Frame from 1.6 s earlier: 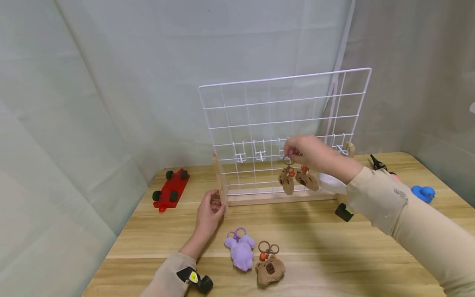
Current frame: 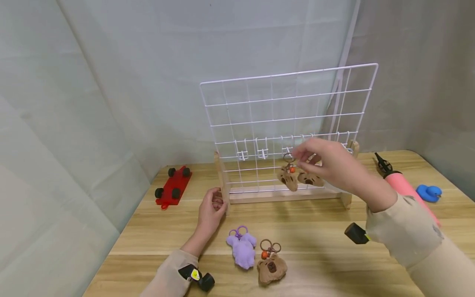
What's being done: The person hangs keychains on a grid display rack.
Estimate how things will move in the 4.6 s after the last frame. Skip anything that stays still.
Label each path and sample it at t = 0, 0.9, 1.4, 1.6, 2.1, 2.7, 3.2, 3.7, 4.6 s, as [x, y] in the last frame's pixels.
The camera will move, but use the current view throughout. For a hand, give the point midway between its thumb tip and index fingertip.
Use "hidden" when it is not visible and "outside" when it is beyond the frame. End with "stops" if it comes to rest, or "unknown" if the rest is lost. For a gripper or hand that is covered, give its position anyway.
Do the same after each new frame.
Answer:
right hand: [288, 162] [279, 197] [271, 214] [267, 219] [261, 231] [256, 242] stops

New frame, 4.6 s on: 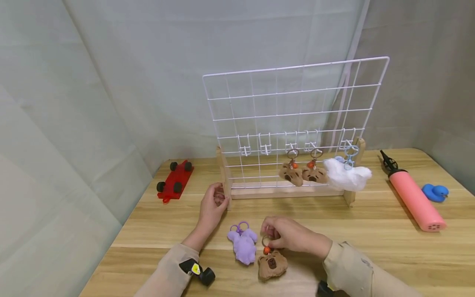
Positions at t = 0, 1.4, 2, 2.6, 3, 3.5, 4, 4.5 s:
brown plush capybara keychain: [272, 263] [272, 262] [272, 250] [278, 232] [277, 217] [275, 197] [271, 187] [270, 179]
right hand: [257, 241] [263, 234] [266, 226] [272, 213] [273, 198] [270, 179] [267, 164] [264, 155]

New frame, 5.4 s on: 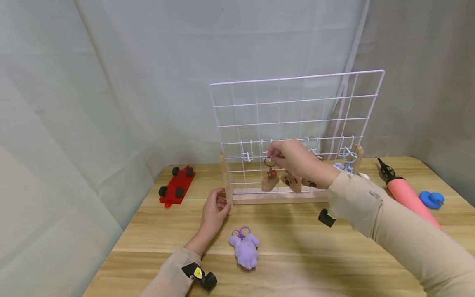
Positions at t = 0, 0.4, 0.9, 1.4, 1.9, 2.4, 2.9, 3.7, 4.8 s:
right hand: [263, 159] [263, 159] [264, 157] [267, 157] [262, 174] [253, 191] [246, 206] [240, 221] [237, 232]

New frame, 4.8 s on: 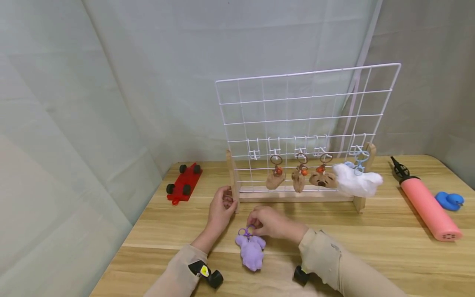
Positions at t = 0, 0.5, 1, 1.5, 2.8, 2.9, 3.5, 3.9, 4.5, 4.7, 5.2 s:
purple plush keychain: [251, 251] [251, 251] [251, 251] [251, 251] [254, 242] [255, 238] [257, 220] [258, 211] [258, 195] [257, 189] [257, 180]
right hand: [243, 231] [244, 231] [243, 231] [243, 230] [247, 219] [248, 217] [249, 201] [250, 193] [250, 176] [250, 168] [250, 159]

